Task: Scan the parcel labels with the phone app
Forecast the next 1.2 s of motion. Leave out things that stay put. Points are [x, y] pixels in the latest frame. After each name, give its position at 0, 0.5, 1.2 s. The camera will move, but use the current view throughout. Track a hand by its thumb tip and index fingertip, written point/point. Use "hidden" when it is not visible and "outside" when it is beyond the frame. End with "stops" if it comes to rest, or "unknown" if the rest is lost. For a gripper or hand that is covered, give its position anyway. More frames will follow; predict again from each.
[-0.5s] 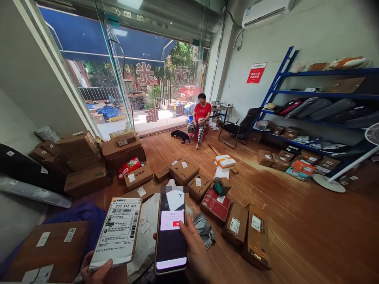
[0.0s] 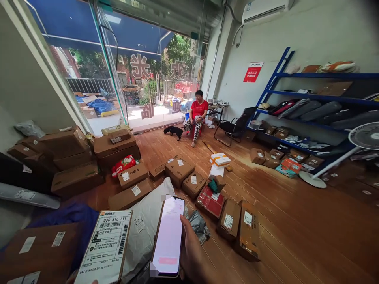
smartphone: [168, 237] [229, 247] outside
small cardboard box with white shipping label: hidden [179, 218] [372, 237]
right hand: [181, 213]/[169, 217] [247, 225]/[220, 220] outside

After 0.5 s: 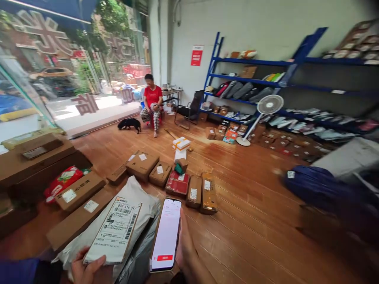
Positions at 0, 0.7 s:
smartphone: [166, 234] [305, 214]
small cardboard box with white shipping label: [115, 230] [258, 177]
left hand: [103, 250]/[90, 246] [259, 180]/[246, 176]
right hand: [182, 207]/[162, 210] [323, 205]/[299, 203]

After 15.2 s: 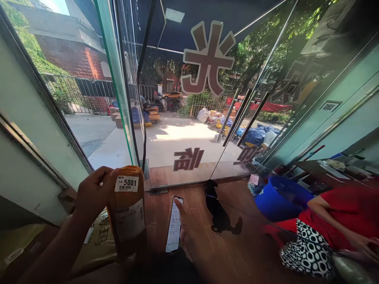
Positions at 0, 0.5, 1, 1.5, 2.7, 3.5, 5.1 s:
smartphone: hidden hidden hidden [169, 232] [170, 237] [166, 231] outside
orange-taped parcel with 5001 sticker: [127, 211] [127, 211] [132, 214] [130, 218] [130, 216] [127, 208] [225, 233]
left hand: [116, 172]/[115, 179] [116, 172]/[114, 179] [119, 171]/[118, 179] [120, 168]/[117, 177] [120, 165]/[117, 174] [115, 161]/[114, 169] [221, 203]/[214, 205]

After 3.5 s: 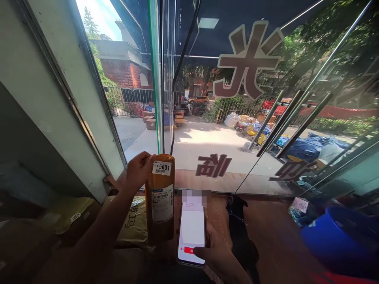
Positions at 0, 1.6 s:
smartphone: [192, 230] outside
orange-taped parcel with 5001 sticker: [160, 199] [262, 254]
left hand: [154, 156]/[152, 163] [257, 218]/[248, 219]
right hand: [192, 255]/[188, 219] outside

